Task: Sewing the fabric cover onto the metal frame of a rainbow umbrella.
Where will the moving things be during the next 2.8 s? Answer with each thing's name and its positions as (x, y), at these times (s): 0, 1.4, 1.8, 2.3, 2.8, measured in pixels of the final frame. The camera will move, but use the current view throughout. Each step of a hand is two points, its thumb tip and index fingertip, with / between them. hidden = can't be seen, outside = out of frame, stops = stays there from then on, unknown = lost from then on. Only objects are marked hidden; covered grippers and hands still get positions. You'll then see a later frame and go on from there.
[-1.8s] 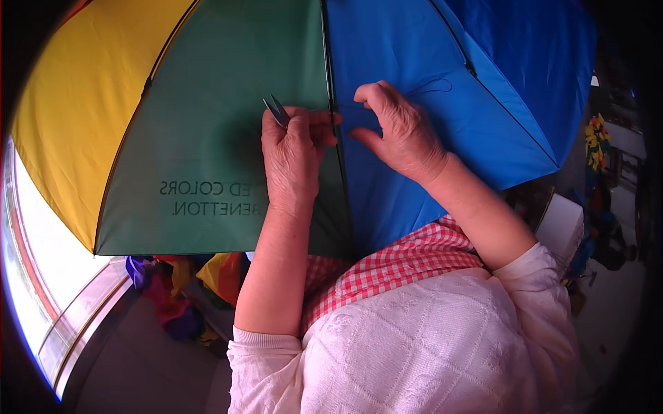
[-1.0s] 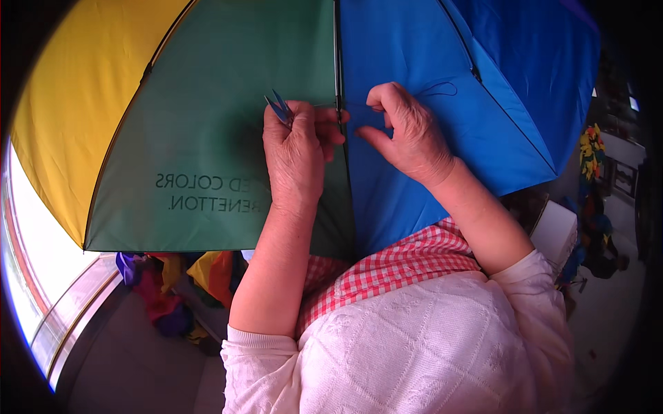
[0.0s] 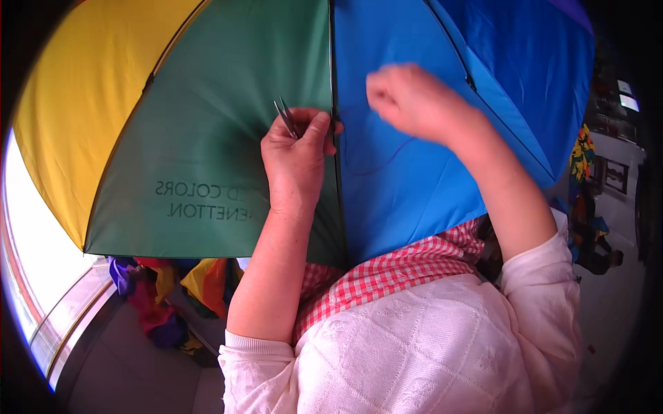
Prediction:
rainbow umbrella: (319, 83) (327, 78) (325, 80) (320, 73) (327, 48)
small metal thread snips: (287, 120) (288, 117) (288, 115) (291, 115) (319, 102)
sewing needle with purple thread: (368, 88) (353, 113) (360, 119) (421, 100) hidden
left hand: (323, 114)/(324, 118) (327, 114)/(328, 119) (326, 114)/(329, 120) (326, 115)/(320, 110) (324, 115)/(316, 95)
right hand: (376, 110)/(380, 104) (372, 109)/(370, 99) (378, 158)/(374, 148) (433, 96)/(429, 92) unknown

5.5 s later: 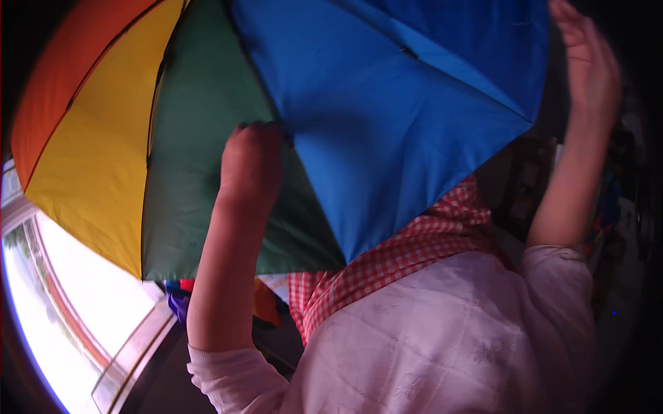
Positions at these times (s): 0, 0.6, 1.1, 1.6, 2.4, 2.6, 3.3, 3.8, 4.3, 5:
rainbow umbrella: (280, 88) (256, 47) (233, 51) (223, 42) (222, 40) (223, 44) (220, 47) (221, 42) (208, 38) (222, 35)
small metal thread snips: hidden (172, 138) (265, 100) (239, 86) (194, 62) (209, 52) (182, 65) (183, 64) (200, 63) (198, 57)
sewing needle with purple thread: hidden (376, 144) (310, 100) (282, 81) (228, 28) (220, 31) (226, 27) (230, 25) outside (236, 21)
left hand: (283, 141)/(282, 133) (172, 132)/(164, 134) (271, 100)/(269, 119) (245, 90)/(244, 103) (206, 50)/(205, 43) (214, 46)/(215, 40) (199, 59)/(199, 57) (201, 59)/(199, 59) (225, 50)/(202, 41) (210, 46)/(206, 42)

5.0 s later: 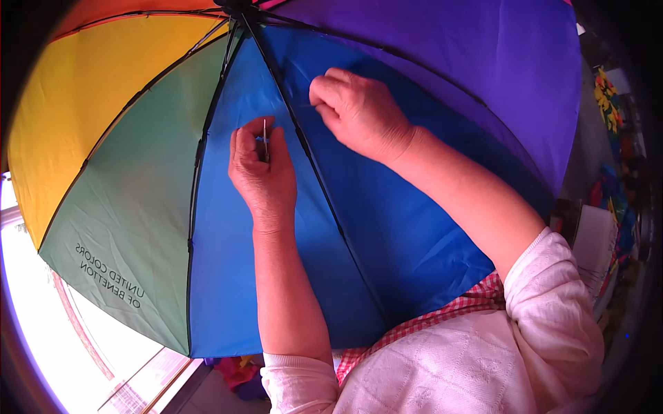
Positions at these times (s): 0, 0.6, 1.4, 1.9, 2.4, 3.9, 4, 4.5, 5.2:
rainbow umbrella: (290, 119) (302, 144) (300, 136) (304, 134) (305, 133) (309, 131) (317, 127) (304, 132) (314, 170)
small metal thread snips: (264, 142) (277, 132) (267, 135) (274, 132) (277, 135) (296, 113) (305, 106) (291, 119) (333, 199)
sewing needle with purple thread: (308, 107) (288, 113) (301, 118) (318, 116) (470, 29) (426, 30) (446, 30) (517, 30) (382, 251)
left hand: (277, 131)/(272, 125) (278, 125)/(279, 122) (279, 130)/(280, 131) (286, 126)/(286, 127) (296, 134)/(288, 108) (298, 115)/(292, 113) (300, 115)/(292, 112) (273, 129)/(272, 120) (334, 206)/(316, 211)
right hand: (326, 102)/(327, 101) (315, 114)/(312, 111) (337, 134)/(341, 134) (352, 142)/(350, 145) (474, 49)/(463, 46) (551, 22)/(544, 18) unknown

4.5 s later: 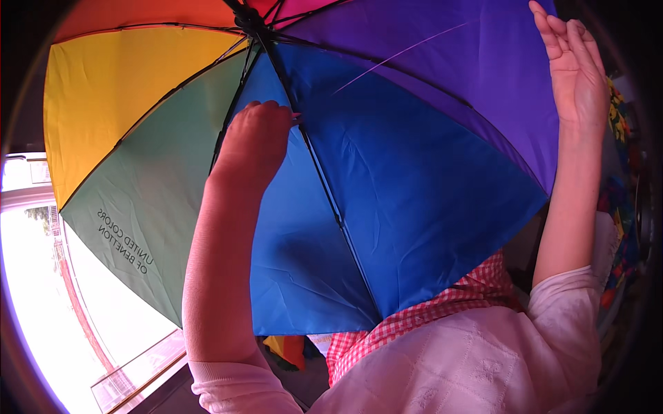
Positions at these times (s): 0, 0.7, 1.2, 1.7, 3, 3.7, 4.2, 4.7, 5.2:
rainbow umbrella: (306, 129) (317, 166) (320, 181) (322, 187) (326, 198) (323, 201) stops
small metal thread snips: (295, 118) (334, 194) (299, 229) (305, 229) (304, 231) (306, 231) (316, 226) (321, 223) (326, 221)
sewing needle with purple thread: (477, 23) (375, 242) (352, 205) (340, 218) hidden (353, 215) (360, 212) (363, 211) (348, 206)
left hand: (280, 126)/(280, 119) (334, 201)/(318, 204) (325, 226)/(329, 217) (330, 222)/(333, 217) (320, 223)/(325, 227) (323, 222)/(329, 227) (328, 220)/(332, 224) (331, 218)/(336, 223) (335, 221)/(337, 228)

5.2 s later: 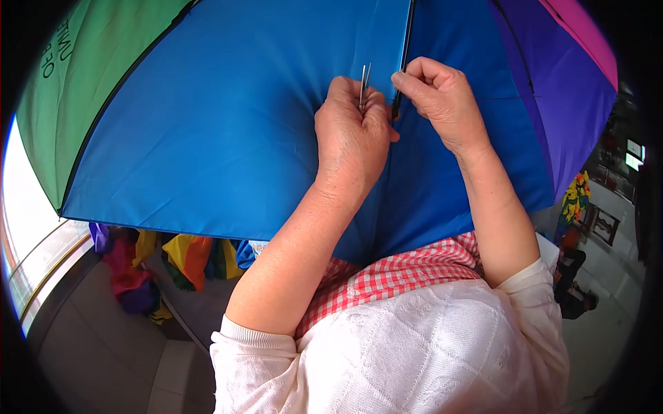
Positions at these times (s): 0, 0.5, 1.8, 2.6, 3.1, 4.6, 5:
rainbow umbrella: (378, 57) (380, 58) (388, 54) (377, 62) (380, 69) (373, 51) (392, 28)
small metal thread snips: (364, 89) (353, 88) (331, 87) (327, 84) (332, 87) (356, 85) (389, 78)
sewing needle with purple thread: (397, 88) (394, 98) (378, 97) (369, 100) (371, 99) (562, 164) (576, 144)
left hand: (376, 94)/(374, 104) (387, 102)/(380, 98) (367, 97)/(367, 90) (352, 87)/(356, 101) (361, 88)/(365, 102) (372, 100)/(365, 73) (383, 78)/(385, 74)
right hand: (396, 77)/(404, 91) (415, 94)/(418, 95) (391, 105)/(396, 103) (401, 124)/(406, 123) (400, 128)/(405, 125) (602, 155)/(593, 139) (607, 145)/(601, 130)

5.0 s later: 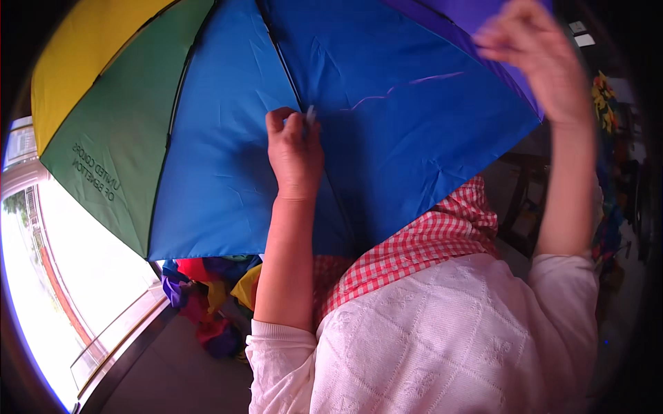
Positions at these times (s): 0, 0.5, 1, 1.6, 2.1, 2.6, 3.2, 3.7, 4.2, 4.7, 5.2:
rainbow umbrella: (290, 83) (289, 71) (290, 81) (288, 86) (308, 49) (315, 43) (313, 52) (304, 42) (306, 54) (313, 61) (313, 62)
small metal thread snips: (309, 118) (268, 123) (320, 126) hidden hidden (332, 84) (312, 85) (315, 85) (318, 92) (283, 59) (271, 64)
sewing needle with purple thread: (471, 64) (311, 119) (424, 51) (456, 30) (481, 78) (392, 131) (387, 120) (323, 26) (320, 45) (311, 48) (310, 50)
left hand: (305, 120)/(304, 117) (292, 117)/(293, 120) (317, 129)/(313, 127) (294, 135)/(295, 124) (239, 128)/(226, 129) (338, 81)/(318, 79) (320, 85)/(310, 83) (328, 86)/(317, 74) (329, 91)/(318, 79) (293, 60)/(295, 56) (292, 65)/(293, 63)
right hand: (507, 34)/(491, 25) (327, 118)/(319, 113) (507, 21)/(497, 15) (536, 19)/(529, 15) (501, 68)/(500, 72) (400, 138)/(403, 134) (394, 125)/(399, 123) (336, 32)/(334, 28) (337, 51)/(333, 46) (331, 46)/(329, 40) (334, 43)/(331, 41)

